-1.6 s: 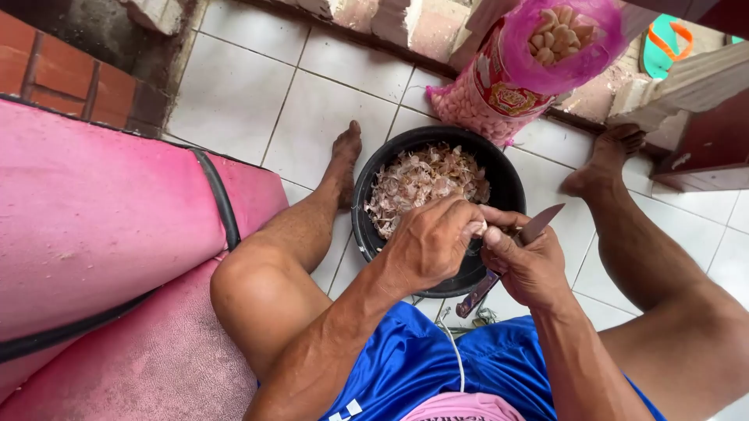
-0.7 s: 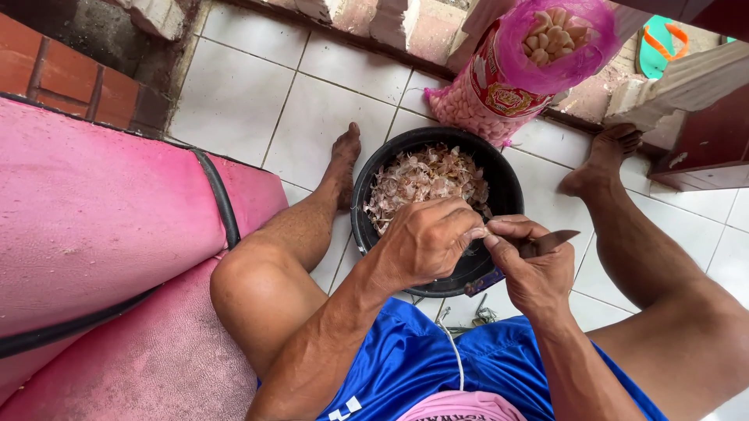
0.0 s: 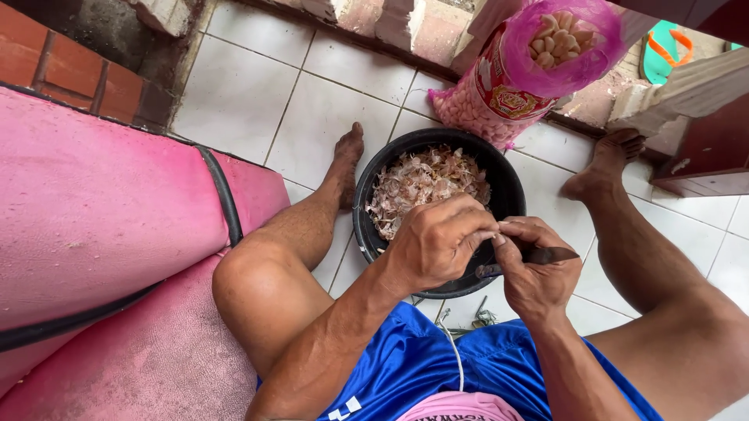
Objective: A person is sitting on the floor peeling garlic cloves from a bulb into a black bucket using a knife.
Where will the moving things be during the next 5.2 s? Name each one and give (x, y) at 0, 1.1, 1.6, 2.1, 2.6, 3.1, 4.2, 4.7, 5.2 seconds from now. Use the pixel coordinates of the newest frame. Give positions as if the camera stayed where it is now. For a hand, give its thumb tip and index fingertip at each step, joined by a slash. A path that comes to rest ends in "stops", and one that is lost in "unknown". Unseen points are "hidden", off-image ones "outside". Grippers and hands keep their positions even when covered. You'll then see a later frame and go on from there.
kitchen knife: (529, 261) (529, 256) (535, 259) (531, 261) (535, 265) (537, 264) (533, 257) (537, 258) (553, 205)
garlic clove: (497, 233) (495, 233) (501, 233) (500, 236) (497, 245) (502, 246) (501, 230) (500, 234) (535, 169)
left hand: (492, 227)/(495, 227) (486, 214)/(491, 219) (497, 232)/(505, 241) (490, 238)/(501, 230) (473, 238)/(473, 249) (472, 231)/(489, 232) (484, 232)/(498, 229) (471, 217)/(475, 221) (439, 218)/(448, 206)
right hand: (498, 233)/(503, 228) (498, 237)/(508, 228) (503, 238)/(513, 236) (507, 240)/(516, 237) (504, 245)/(510, 240) (509, 246)/(511, 240) (503, 237)/(510, 227) (507, 238)/(513, 232) (544, 167)/(549, 177)

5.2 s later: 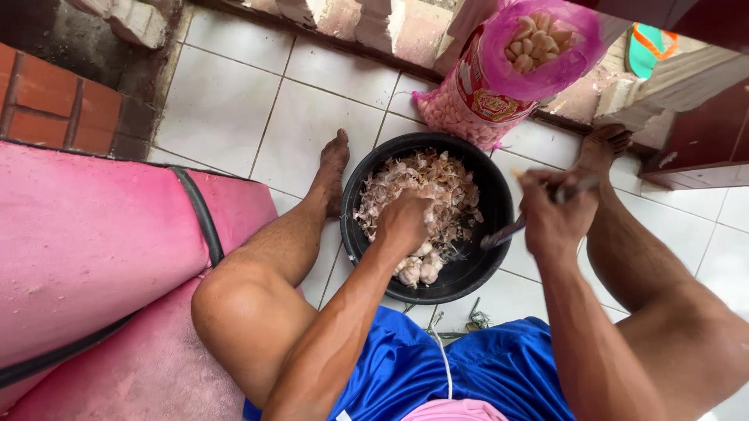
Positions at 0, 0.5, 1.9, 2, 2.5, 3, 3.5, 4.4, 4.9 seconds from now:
kitchen knife: (536, 210) (519, 194) (493, 263) (493, 262) (500, 263) (491, 266) (493, 270) (476, 274) (477, 254)
partial garlic bulb: hidden hidden (470, 231) (472, 232) (464, 232) (459, 240) (469, 248) (440, 212) (454, 226)
left hand: (425, 224)/(434, 212) (431, 206)/(428, 222) (443, 227)/(448, 220) (449, 240)/(456, 214) (459, 237)/(470, 215) (467, 250)/(470, 231) (460, 254)/(465, 246) (442, 215)/(446, 209) (450, 227)/(460, 212)
right hand: (526, 172)/(531, 182) (510, 144)/(500, 154) (471, 236)/(477, 220) (472, 235)/(476, 222) (475, 239)/(470, 228) (464, 240)/(463, 228) (462, 247)/(467, 240) (479, 225)/(454, 227) (468, 255)/(465, 213)

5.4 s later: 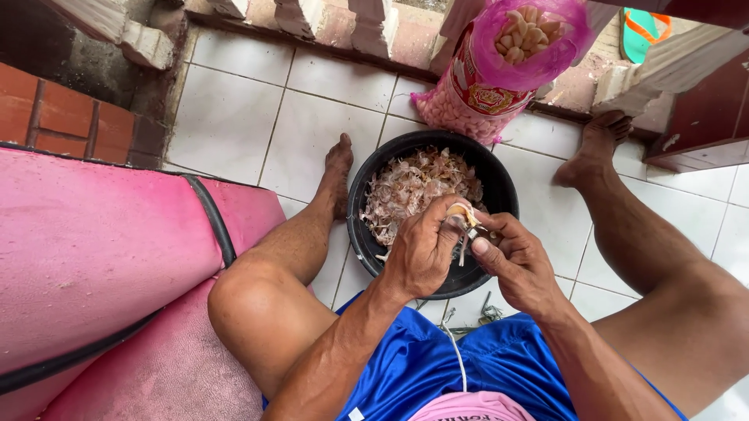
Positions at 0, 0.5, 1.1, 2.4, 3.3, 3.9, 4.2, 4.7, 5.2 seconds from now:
kitchen knife: (488, 237) (487, 239) (486, 242) (488, 247) (503, 255) (492, 256) (499, 261) (505, 251) (508, 249)
partial garlic bulb: (461, 215) (470, 230) (476, 236) (480, 232) (476, 222) (482, 221) (477, 228) (493, 216) (491, 225)
left hand: (457, 214)/(471, 204) (473, 233)/(485, 219) (466, 243)/(482, 225) (463, 227)/(484, 208) (453, 220)/(463, 200) (485, 249)/(470, 204) (483, 243)/(479, 215) (480, 239)/(474, 213) (466, 223)/(464, 227)
right hand: (476, 241)/(466, 217) (478, 243)/(481, 229) (479, 247)/(482, 239) (475, 257)/(470, 240) (494, 227)/(493, 223) (496, 228)/(496, 228) (500, 229)/(493, 233) (490, 219)/(480, 222) (485, 228)/(474, 226)

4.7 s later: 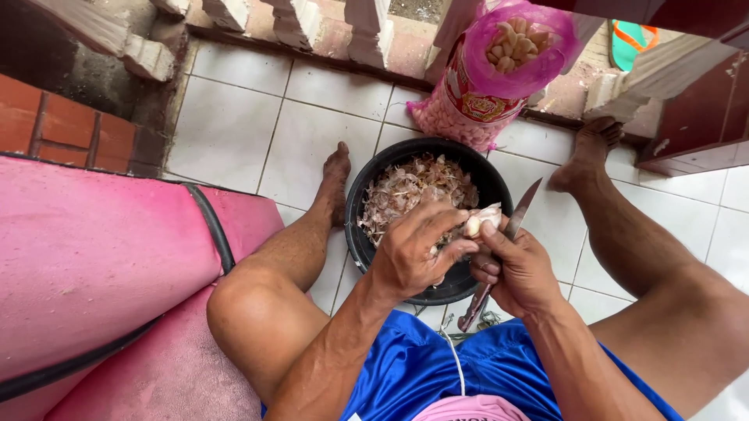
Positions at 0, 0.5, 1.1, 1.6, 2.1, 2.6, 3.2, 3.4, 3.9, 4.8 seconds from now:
kitchen knife: (501, 254) (503, 251) (503, 253) (501, 251) (501, 243) (510, 247) (533, 250) (513, 246) (489, 254) (522, 252)
partial garlic bulb: (488, 219) (485, 227) (483, 236) (481, 235) (480, 234) (482, 235) (510, 216) (496, 212) (471, 222) (494, 223)
garlic clove: (472, 227) (469, 234) (465, 239) (457, 235) (460, 237) (451, 208) hidden hidden hidden hidden
left hand: (474, 241)/(469, 216) (461, 226)/(459, 230) (476, 250)/(466, 232) (469, 244)/(462, 230) (467, 240)/(466, 228) (447, 204)/(461, 214) (509, 120)/(508, 134) (489, 216)/(490, 218) (462, 221)/(464, 222) (477, 233)/(475, 237)
right hand: (485, 222)/(476, 226) (480, 231)/(470, 229) (476, 247)/(472, 229) (470, 241)/(464, 233) (478, 234)/(472, 236) (483, 228)/(478, 228) (524, 218)/(505, 217) (505, 218)/(491, 217) (478, 230)/(479, 226) (495, 241)/(503, 224)

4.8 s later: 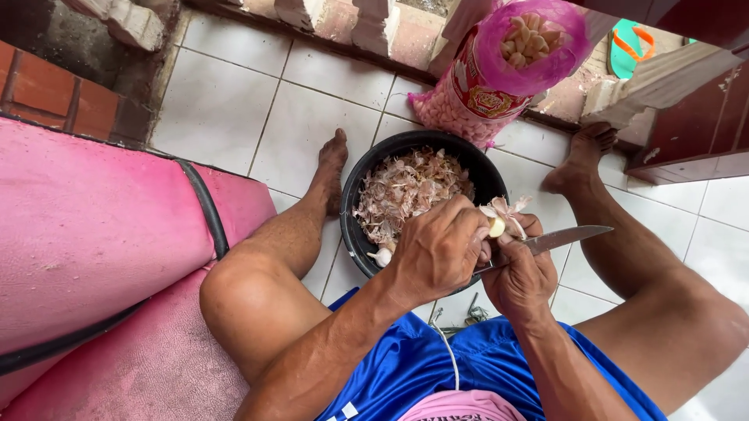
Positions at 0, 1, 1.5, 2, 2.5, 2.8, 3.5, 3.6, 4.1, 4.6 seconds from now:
kitchen knife: (527, 248) (516, 241) (516, 241) (511, 242) (510, 246) (512, 260) (505, 249) (508, 251) (513, 250) (509, 255)
partial garlic bulb: (503, 218) (490, 222) (492, 227) (478, 218) (481, 224) (474, 226) (476, 218) (471, 216) (478, 222) (471, 219)
garlic clove: (496, 227) (488, 235) (484, 239) hidden hidden hidden hidden (483, 222) (492, 222) (482, 224)
left hand: (490, 226)/(485, 231) (485, 233)/(491, 210) (472, 230)/(483, 221) (467, 218)/(473, 205) (481, 218)/(483, 216) (472, 217)/(481, 216) (474, 212)/(475, 211) (471, 205)/(474, 208) (486, 218)/(483, 214) (470, 212)/(471, 219)
right hand: (500, 237)/(509, 220) (486, 221)/(490, 221) (487, 227)/(485, 220) (470, 232)/(481, 220) (475, 234)/(480, 226) (487, 231)/(479, 223) (486, 221)/(483, 210) (490, 223)/(486, 210) (495, 226)/(493, 212) (493, 226)/(484, 213)

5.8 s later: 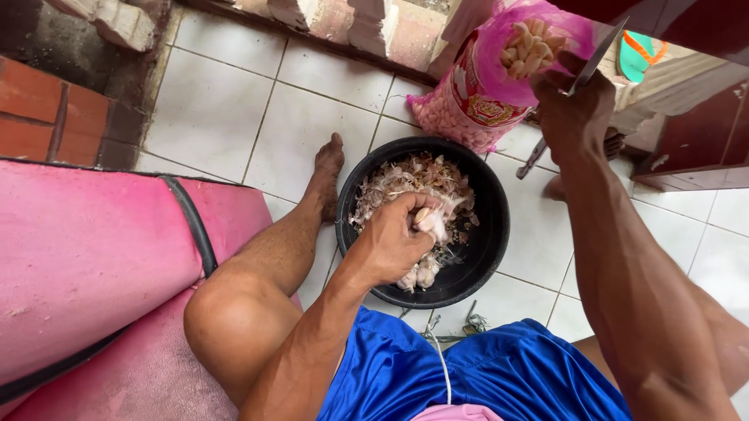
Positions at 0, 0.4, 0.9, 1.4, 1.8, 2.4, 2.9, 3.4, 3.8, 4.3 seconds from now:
kitchen knife: (570, 96) (489, 248) (494, 265) (508, 265) (507, 268) (503, 270) (495, 282) (491, 283) (494, 286) (497, 288)
partial garlic bulb: (426, 218) (451, 226) (457, 237) (479, 240) (477, 245) (488, 235) (476, 244) (484, 237) (481, 247) (475, 251)
left hand: (432, 235)/(439, 206) (449, 240)/(453, 211) (448, 234)/(461, 227) (471, 254)/(479, 243) (472, 252)/(467, 249) (484, 251)/(475, 247) (461, 231)/(464, 234) (480, 252)/(475, 246) (474, 250)/(473, 251) (453, 227)/(464, 240)
right hand: (535, 81)/(557, 55) (453, 226)/(452, 209) (463, 238)/(461, 232) (488, 238)/(484, 226) (484, 244)/(484, 235) (493, 241)/(499, 231) (485, 248)/(487, 230) (488, 246)/(489, 241) (483, 252)/(488, 255) (472, 259)/(478, 253)

